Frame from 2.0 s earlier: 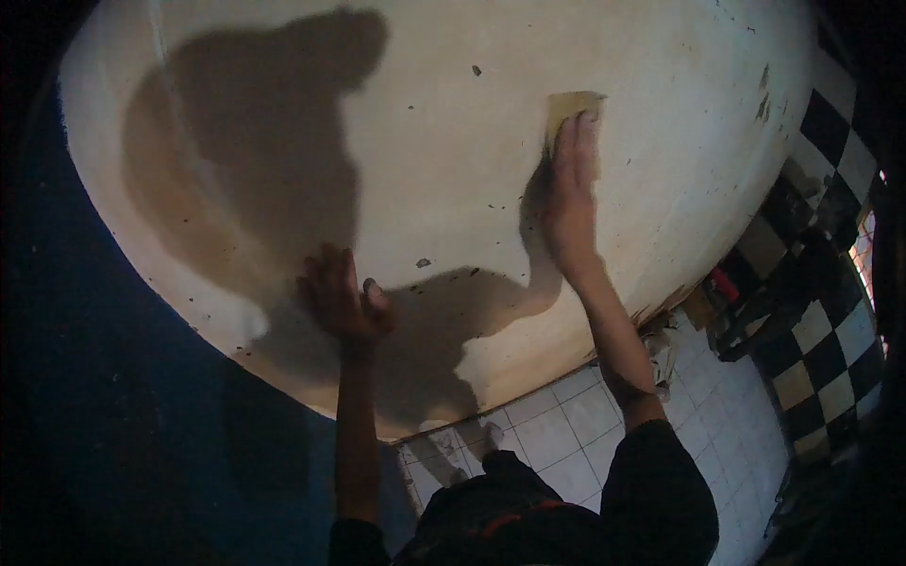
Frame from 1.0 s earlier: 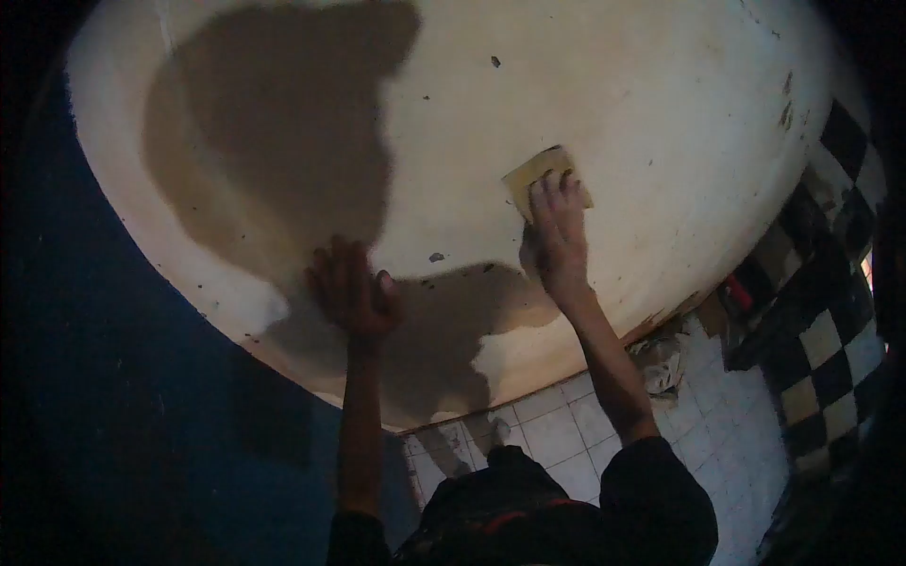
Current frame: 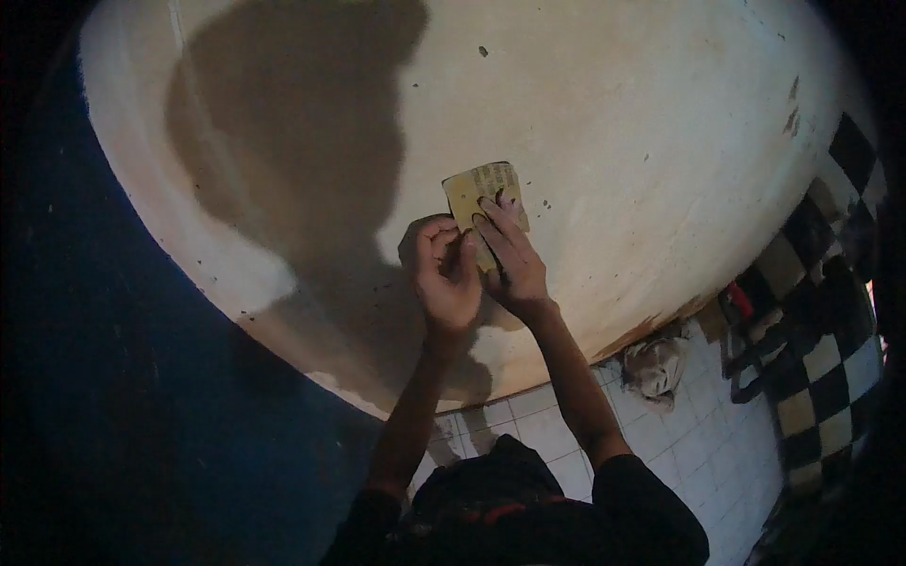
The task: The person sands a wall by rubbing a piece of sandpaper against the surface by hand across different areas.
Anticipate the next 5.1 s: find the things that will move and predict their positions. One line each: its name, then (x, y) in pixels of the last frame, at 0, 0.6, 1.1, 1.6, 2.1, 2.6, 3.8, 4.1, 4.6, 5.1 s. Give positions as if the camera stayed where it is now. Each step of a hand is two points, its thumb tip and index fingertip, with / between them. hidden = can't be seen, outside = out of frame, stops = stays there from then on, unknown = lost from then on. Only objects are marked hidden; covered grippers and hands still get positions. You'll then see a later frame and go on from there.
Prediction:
folded yellow sandpaper: (486, 208) (491, 208) (440, 192) (386, 175) (513, 201) (529, 214) (485, 170) (503, 175) (458, 154) (436, 123)
left hand: (472, 240)/(455, 219) (485, 236)/(461, 219) (481, 226)/(453, 196) (437, 206)/(416, 168) (523, 226)/(511, 197) (529, 251)/(544, 228) (486, 170)/(468, 150) (501, 171)/(475, 156) (421, 151)/(415, 157) (413, 132)/(397, 150)
right hand: (492, 254)/(481, 219) (515, 235)/(521, 226) (529, 268)/(527, 238) (635, 197)/(659, 175) (643, 198)/(663, 176) (566, 234)/(560, 218) (512, 231)/(507, 207) (517, 228)/(508, 202) (592, 196)/(605, 172) (596, 196)/(602, 177)

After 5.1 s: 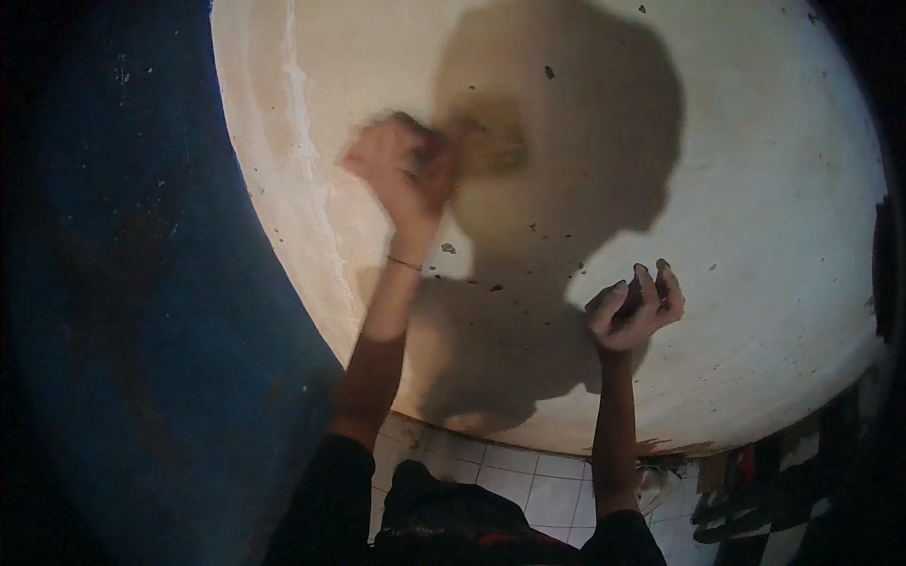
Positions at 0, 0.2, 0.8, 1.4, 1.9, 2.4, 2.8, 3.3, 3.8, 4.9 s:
folded yellow sandpaper: (478, 136) (501, 191) (430, 149) (518, 238) (456, 105) (456, 63) (436, 122) (450, 115) (495, 165) (479, 164)
left hand: (454, 137)/(428, 148) (477, 171)/(453, 166) (410, 155)/(401, 158) (471, 228)/(450, 231) (426, 113)/(398, 123) (467, 71)/(429, 81) (430, 123)/(403, 140) (445, 117)/(418, 131) (474, 157)/(433, 157) (550, 235)/(505, 172)
right hand: (627, 283)/(642, 266) (631, 284)/(648, 269) (646, 276)/(690, 247) (657, 284)/(702, 250) (659, 285)/(697, 255) (668, 299)/(705, 272) (657, 292)/(694, 263) (663, 289)/(698, 262) unknown

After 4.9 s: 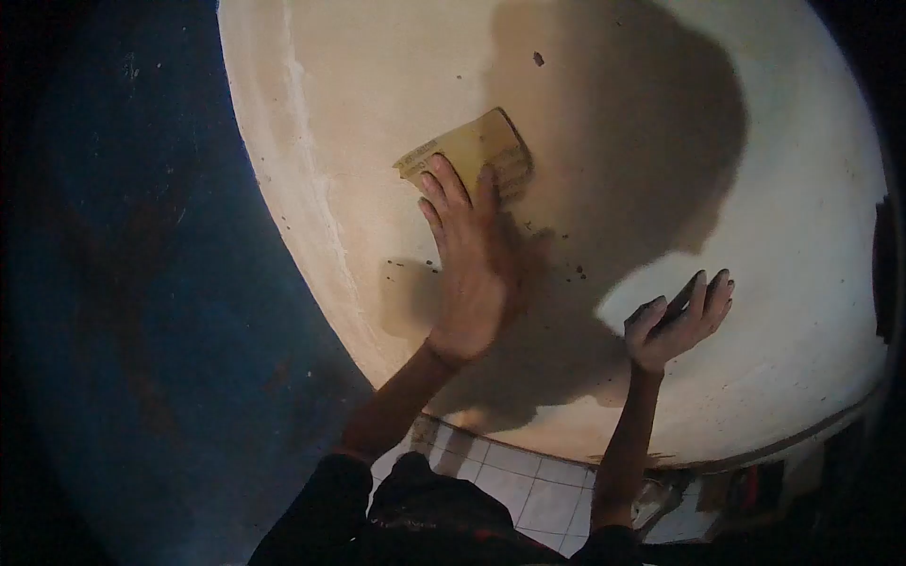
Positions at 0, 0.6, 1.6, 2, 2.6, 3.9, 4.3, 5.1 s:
folded yellow sandpaper: (467, 160) (463, 167) (346, 135) (423, 188) (481, 221) (346, 23) (311, 10) outside
left hand: (542, 234)/(493, 168) (489, 207)/(486, 150) (300, 163)/(313, 156) (449, 228)/(441, 180) (493, 269)/(496, 231) (406, 273)/(399, 232) (401, 272)/(394, 231) (378, 235)/(383, 190)
right hand: (667, 298)/(704, 271) (665, 299)/(703, 274) (663, 303)/(699, 277) (658, 297)/(693, 272) (565, 303)/(569, 267) (377, 77)/(338, 43) (325, 49)/(307, 15) (286, 34)/(255, 25)

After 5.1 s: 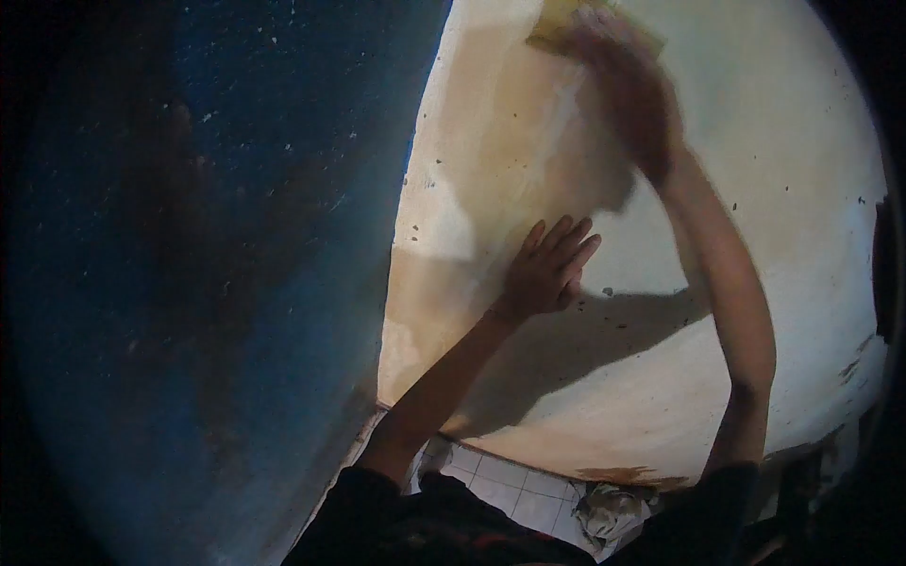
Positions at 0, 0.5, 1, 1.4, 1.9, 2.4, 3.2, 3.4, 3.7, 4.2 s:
folded yellow sandpaper: (595, 34) (487, 156) (642, 241) (695, 278) (787, 290) (774, 236) (804, 277) (672, 331) (732, 314) (727, 320)
left hand: (577, 271)/(593, 239) (570, 277)/(584, 246) (571, 275)/(586, 241) (574, 275)/(587, 237) (583, 273)/(591, 238) (579, 268)/(582, 233) (573, 271)/(572, 235) (575, 274)/(575, 235) (579, 273)/(583, 234) (578, 272)/(584, 236)
right hand: (581, 83)/(559, 52) (499, 191)/(477, 173) (662, 261)/(649, 230) (698, 304)/(697, 272) (755, 318)/(779, 290) (753, 264)/(771, 237) (780, 302)/(803, 280) (675, 351)/(679, 327) (714, 337)/(730, 314) (711, 338)/(724, 329)

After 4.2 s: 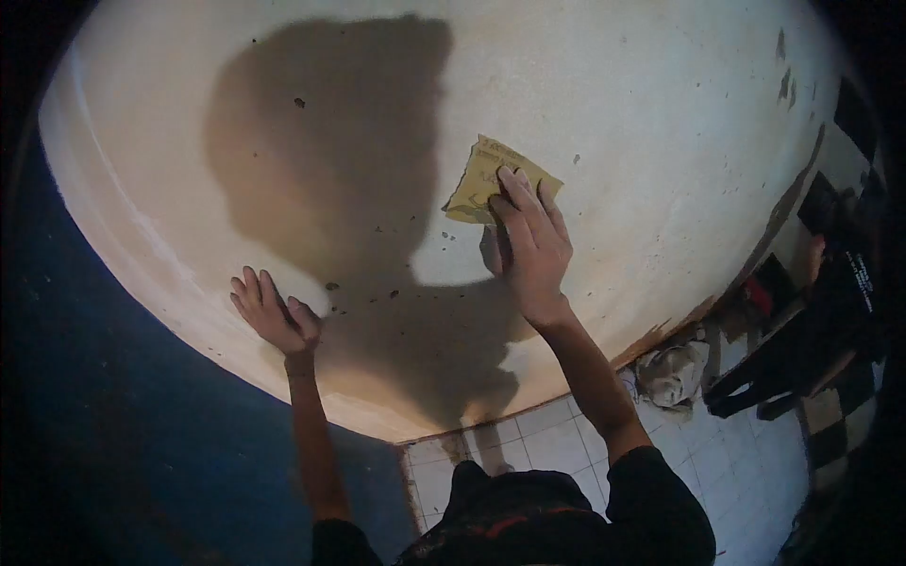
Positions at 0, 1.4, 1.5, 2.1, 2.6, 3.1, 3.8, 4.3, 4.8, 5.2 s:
folded yellow sandpaper: (498, 185) (555, 182) (477, 249) (572, 179) (620, 172) (547, 238) (547, 231) (539, 229) (579, 199) (566, 217)
right hand: (497, 222)/(500, 201) (545, 212)/(539, 182) (489, 283)/(465, 271) (566, 212)/(565, 180) (589, 211)/(592, 176) (546, 274)/(545, 243) (544, 232)/(564, 224) (555, 225)/(569, 217) (588, 199)/(607, 201) (586, 213)/(598, 216)

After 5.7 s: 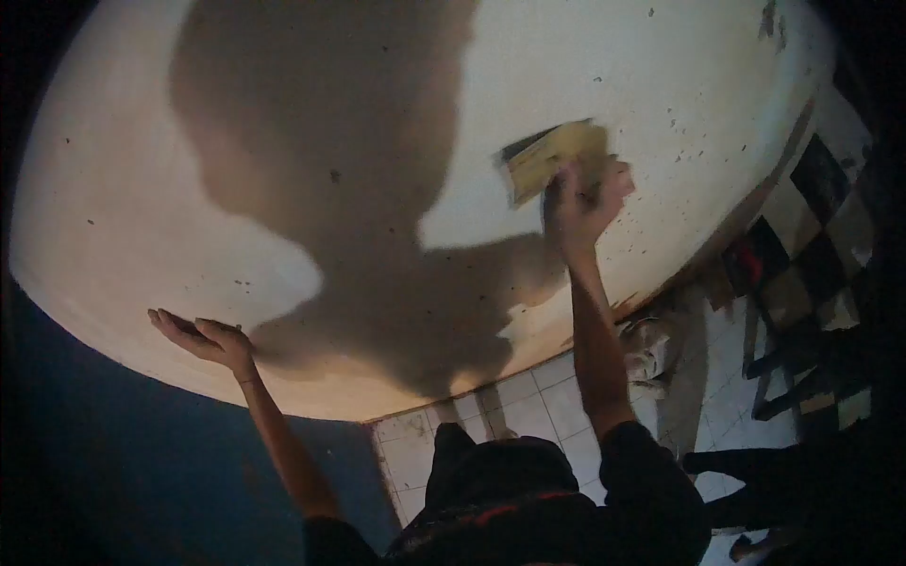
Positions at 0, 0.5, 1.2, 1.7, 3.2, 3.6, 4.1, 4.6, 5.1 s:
folded yellow sandpaper: (553, 161) (612, 142) (531, 155) (531, 156) (640, 137) (643, 149) (525, 222) (531, 223) (617, 194)
right hand: (563, 161)/(565, 156) (609, 148)/(610, 156) (525, 163)/(562, 138) (525, 168)/(566, 129) (609, 170)/(632, 127) (605, 180)/(625, 139) (530, 245)/(529, 209) (534, 244)/(530, 217) (572, 213)/(612, 180)

